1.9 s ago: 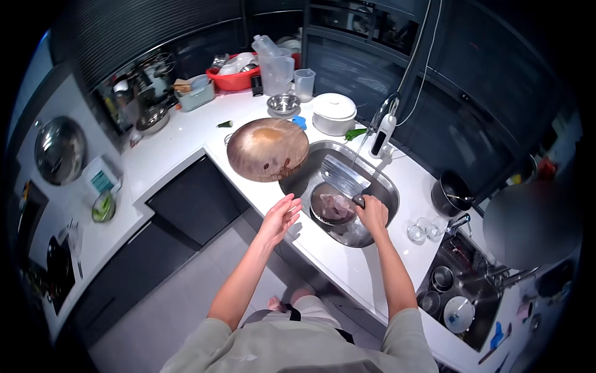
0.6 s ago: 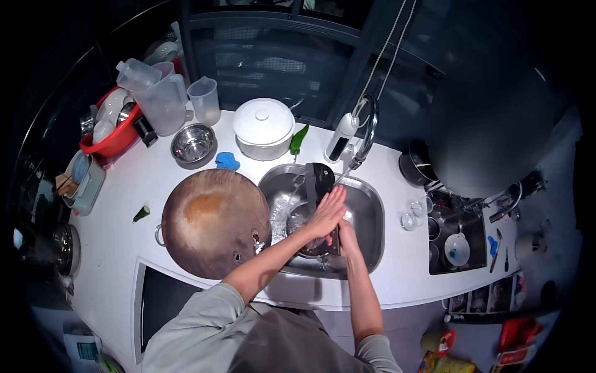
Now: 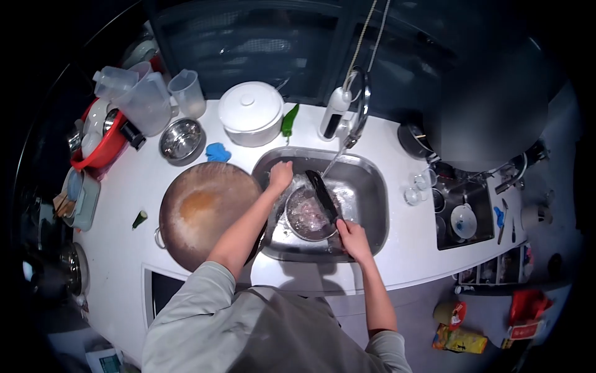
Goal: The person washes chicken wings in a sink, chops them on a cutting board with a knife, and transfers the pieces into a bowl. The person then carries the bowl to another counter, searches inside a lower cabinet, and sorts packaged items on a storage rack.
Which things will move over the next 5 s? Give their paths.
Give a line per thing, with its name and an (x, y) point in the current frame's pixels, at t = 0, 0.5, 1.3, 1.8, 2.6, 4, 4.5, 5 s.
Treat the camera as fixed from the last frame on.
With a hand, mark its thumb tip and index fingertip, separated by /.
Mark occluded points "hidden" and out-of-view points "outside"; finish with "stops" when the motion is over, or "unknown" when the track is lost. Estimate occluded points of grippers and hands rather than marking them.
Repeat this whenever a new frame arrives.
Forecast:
black cleaver: (322, 194) (227, 191) (202, 193) stops
large steel mixing bowl: (312, 214) (312, 214) (312, 214) (312, 214) (318, 207) (303, 191) (287, 200) (264, 199)
left hand: (292, 165)/(287, 164) (224, 154)/(225, 147) (314, 205)/(311, 196) (309, 208)/(299, 209) (299, 203)/(298, 195) (300, 208)/(290, 181) (269, 233)/(270, 224) (247, 237)/(247, 225)
right hand: (338, 220)/(338, 229) (245, 209)/(248, 196) (313, 224)/(319, 201) (310, 216)/(313, 213) (304, 231)/(306, 203) (287, 200)/(281, 194) (293, 218)/(288, 204) (347, 127)/(344, 123)

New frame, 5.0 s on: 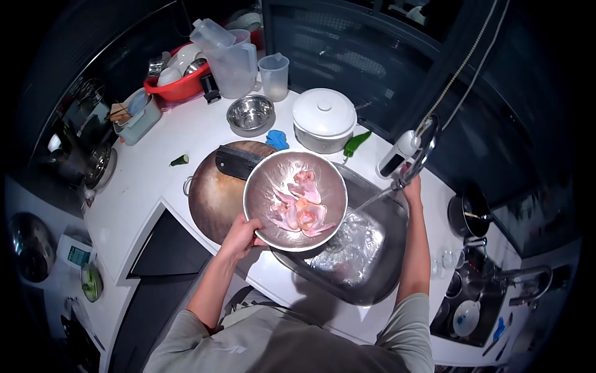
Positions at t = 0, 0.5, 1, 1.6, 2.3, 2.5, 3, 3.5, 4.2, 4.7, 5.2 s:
black cleaver: (237, 163) (237, 163) (237, 163) (237, 163) (254, 168) (253, 164) (258, 176) (267, 184) (288, 178) (255, 174) (249, 167)
large steel mixing bowl: (295, 200) (300, 201) (325, 205) (345, 224) (188, 183) (161, 182) (166, 170) stops
raw chicken wing: hidden hidden hidden hidden (188, 179) (188, 179) (188, 179) (188, 167) (255, 169) stops
left hand: (262, 225)/(268, 215) (267, 225)/(270, 213) (288, 222)/(290, 202) (325, 252)/(329, 213) (166, 213)/(174, 207) (145, 209)/(150, 201) (146, 186)/(149, 185) (183, 173)/(184, 164) (243, 180)/(244, 167) (236, 183)/(234, 166) (234, 180)/(235, 173)
right hand: (405, 174)/(404, 168) (403, 160)/(400, 164) (316, 219)/(339, 186) (315, 220)/(334, 208) (258, 176)/(260, 160) (262, 188)/(258, 168) (255, 201)/(259, 182) (262, 214)/(271, 196) (276, 218)/(283, 201) (239, 203)/(248, 195) (232, 191)/(242, 188)

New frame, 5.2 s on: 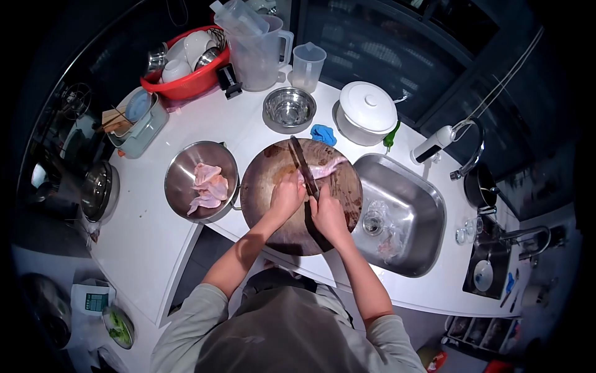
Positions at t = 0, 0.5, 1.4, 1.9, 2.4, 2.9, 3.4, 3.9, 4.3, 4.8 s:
black cleaver: (304, 167) (310, 169) (307, 181) (339, 188) (334, 179) (330, 169) (333, 179) (335, 190) (364, 211) (338, 199)
raw chicken wing: (315, 173) (315, 174) (321, 177) (320, 179) (323, 177) (323, 178) (322, 176) (301, 180) (288, 174) (321, 165)
left hand: (300, 185)/(297, 176) (300, 187)/(297, 175) (289, 181)/(287, 172) (312, 183)/(314, 168) (321, 183)/(320, 175) (322, 181)/(322, 175) (320, 181)/(321, 174) (303, 185)/(299, 171) (290, 182)/(282, 163) (323, 172)/(320, 158)
right hand: (313, 199)/(322, 193) (318, 199)/(327, 195) (316, 212)/(326, 204) (341, 219)/(350, 215) (340, 210)/(349, 206) (334, 197)/(343, 193) (340, 208)/(349, 204) (342, 217)/(353, 213) (368, 229)/(368, 235) (344, 216)/(345, 221)

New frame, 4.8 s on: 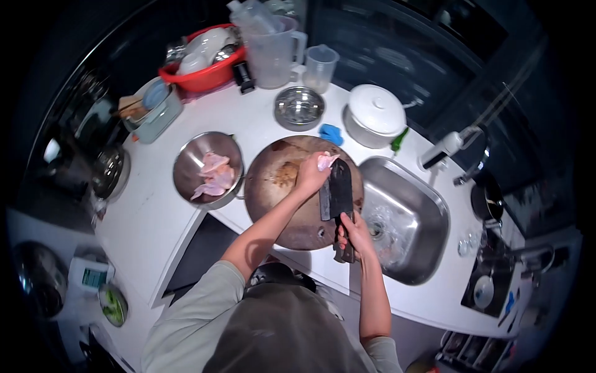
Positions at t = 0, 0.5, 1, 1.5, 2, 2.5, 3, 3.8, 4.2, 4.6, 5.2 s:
black cleaver: (338, 196) (225, 186) (278, 172) (314, 177) (358, 179) (309, 177) (289, 160) (303, 188) (340, 209) (368, 201) (324, 177)
raw chicken wing: (325, 162) (194, 162) (210, 161) hidden hidden hidden hidden hidden hidden hidden hidden
raw chicken wing: hidden hidden (204, 182) (223, 159) (322, 181) (321, 182) (312, 177) (319, 182) (320, 183) (323, 186) (328, 184)
left hand: (326, 169)/(324, 155) (200, 166)/(193, 157) (207, 172)/(207, 173) (213, 142)/(212, 141) (305, 172)/(307, 172) (296, 189)/(293, 186) (292, 190)/(291, 189) (292, 185)/(289, 185) (315, 175)/(324, 165) (319, 180)/(318, 169) (318, 193)/(313, 182)
right hand: (342, 213)/(343, 219) (237, 202)/(242, 203) (288, 189)/(293, 190) (319, 195)/(322, 198) (353, 204)/(357, 202) (312, 207)/(323, 201) (293, 188)/(305, 186) (310, 219)/(320, 216) (341, 240)/(349, 237) (361, 230)/(366, 226) (324, 211)/(335, 208)

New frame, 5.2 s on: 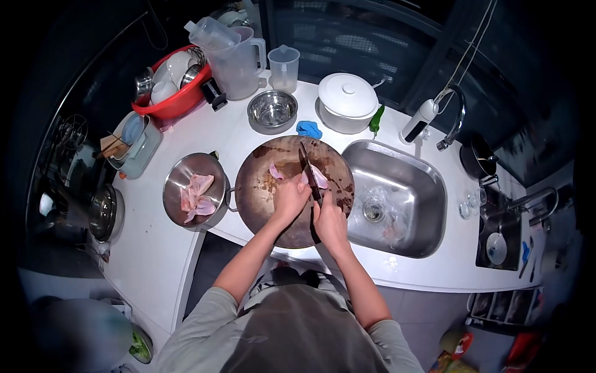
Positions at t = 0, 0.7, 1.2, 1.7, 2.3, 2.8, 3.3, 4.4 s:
black cleaver: (309, 172) (314, 166) (319, 181) (308, 179) (343, 185) (327, 178) stops
raw chicken wing: (315, 177) (314, 175) (312, 174) (295, 178) (272, 163) (277, 166) (276, 165) (185, 194)
left hand: (307, 188)/(300, 178) (306, 182)/(300, 177) (303, 180)/(301, 173) (291, 185)/(289, 177) (271, 168)/(262, 160) (279, 171)/(272, 163) (277, 168)/(269, 162) (180, 198)/(177, 191)
right hand: (316, 204)/(326, 199) (320, 192)/(326, 183) (324, 205)/(332, 201) (316, 208)/(327, 204) (342, 211)/(347, 213) (332, 196)/(334, 204) (335, 191)/(344, 191) (190, 197)/(181, 186)

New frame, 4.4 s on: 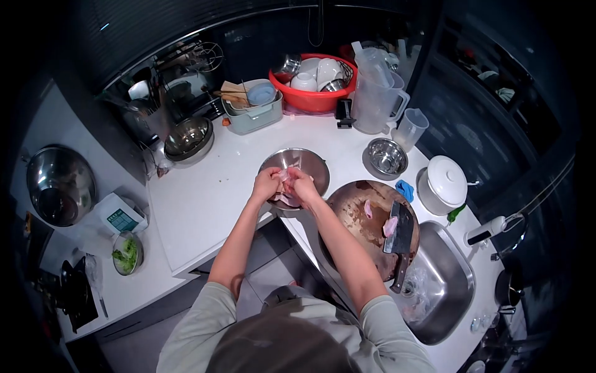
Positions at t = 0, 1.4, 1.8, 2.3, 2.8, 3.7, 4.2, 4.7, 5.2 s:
black cleaver: (399, 233) (399, 233) (399, 233) (399, 233) (400, 231) (413, 240) (375, 214) (373, 204) (374, 213)
raw chicken wing: (285, 177) (383, 216) (312, 176) (297, 175) hidden hidden hidden hidden hidden
raw chicken wing: (299, 178) (299, 178) (300, 177) (300, 177) (301, 176) (389, 215) (385, 217) (379, 213) (380, 215)
left hand: (278, 177)/(278, 170) (369, 209)/(367, 203) (297, 172)/(291, 168) (284, 173)/(280, 168) (301, 169)/(299, 168) (373, 216)/(373, 217) (365, 220)/(366, 215) stops
right hand: (289, 182)/(285, 169) (382, 221)/(389, 218) (310, 181)/(316, 175) (304, 175)/(303, 168) (401, 244)/(415, 237) (410, 262)/(417, 255) (380, 242)/(385, 236) (376, 229)/(383, 226) (378, 240)/(385, 234)

